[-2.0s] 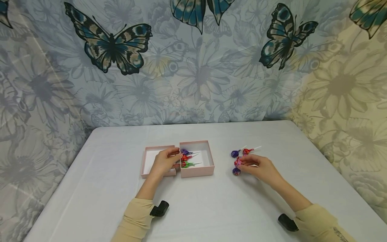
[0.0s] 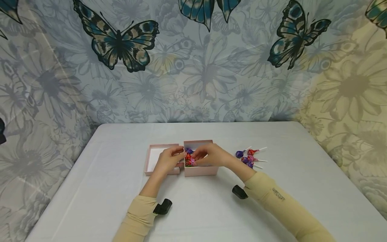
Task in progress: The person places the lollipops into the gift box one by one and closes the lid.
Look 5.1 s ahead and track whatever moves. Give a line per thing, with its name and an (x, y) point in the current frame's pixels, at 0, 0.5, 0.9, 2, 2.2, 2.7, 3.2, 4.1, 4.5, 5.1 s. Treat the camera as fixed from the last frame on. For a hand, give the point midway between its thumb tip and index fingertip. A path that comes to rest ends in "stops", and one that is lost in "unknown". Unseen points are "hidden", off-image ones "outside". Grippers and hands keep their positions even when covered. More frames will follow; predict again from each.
right hand: (199, 162) (196, 166) (195, 167) (197, 163) (199, 156) (208, 146) (218, 146) (254, 154) (261, 160) (258, 166)

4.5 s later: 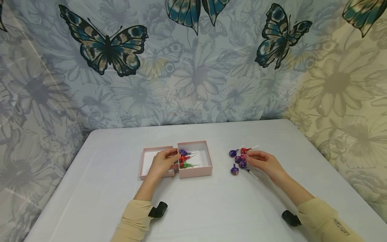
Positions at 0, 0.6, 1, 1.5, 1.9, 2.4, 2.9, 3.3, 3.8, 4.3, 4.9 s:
purple lollipop: (242, 164) (242, 164) (242, 163) (242, 163) (239, 159) (233, 149) (219, 142) (207, 139) (193, 144) (189, 150) (189, 152)
right hand: (253, 158) (250, 164) (248, 165) (248, 165) (246, 161) (239, 149) (226, 142) (213, 139) (198, 144) (193, 152) (191, 153)

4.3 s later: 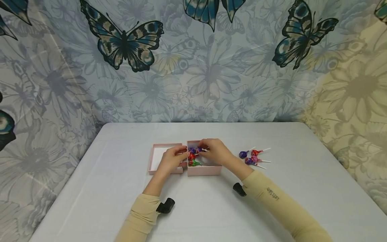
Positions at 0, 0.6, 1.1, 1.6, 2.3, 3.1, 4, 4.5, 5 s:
right hand: (203, 151) (201, 152) (202, 151) (206, 148) (219, 142) (258, 151) (262, 159) stops

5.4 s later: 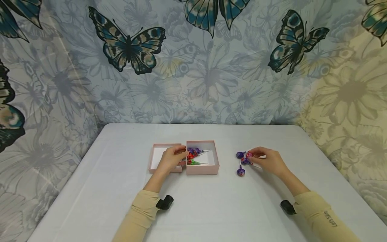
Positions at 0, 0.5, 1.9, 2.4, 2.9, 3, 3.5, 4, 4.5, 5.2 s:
pink lollipop: (249, 155) (244, 150) (202, 142) (196, 150) (196, 156) stops
right hand: (256, 156) (252, 149) (209, 142) (202, 150) (200, 158) (200, 158) (201, 158) (201, 157) (208, 149) (230, 146)

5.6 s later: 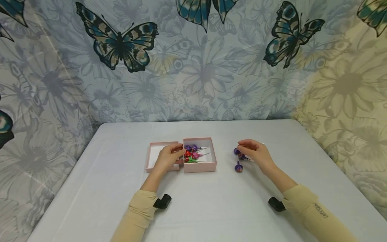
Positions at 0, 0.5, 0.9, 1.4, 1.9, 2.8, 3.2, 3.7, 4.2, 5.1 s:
purple lollipop: (241, 157) (241, 157) (241, 157) (242, 156) (241, 156) (233, 151) (229, 146) (216, 141) (202, 142) (195, 157)
right hand: (244, 145) (253, 149) (252, 153) (248, 157) (248, 157) (240, 151) (237, 147) (222, 141) (208, 142) (200, 159)

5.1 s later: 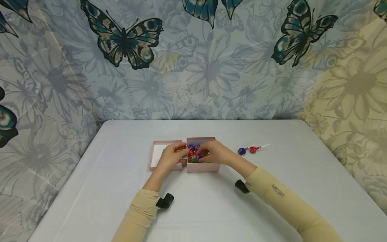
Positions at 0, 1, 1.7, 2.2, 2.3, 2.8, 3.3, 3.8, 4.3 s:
right hand: (203, 159) (204, 161) (205, 153) (216, 144) (220, 144) (242, 142) (256, 141) (261, 141) (260, 149)

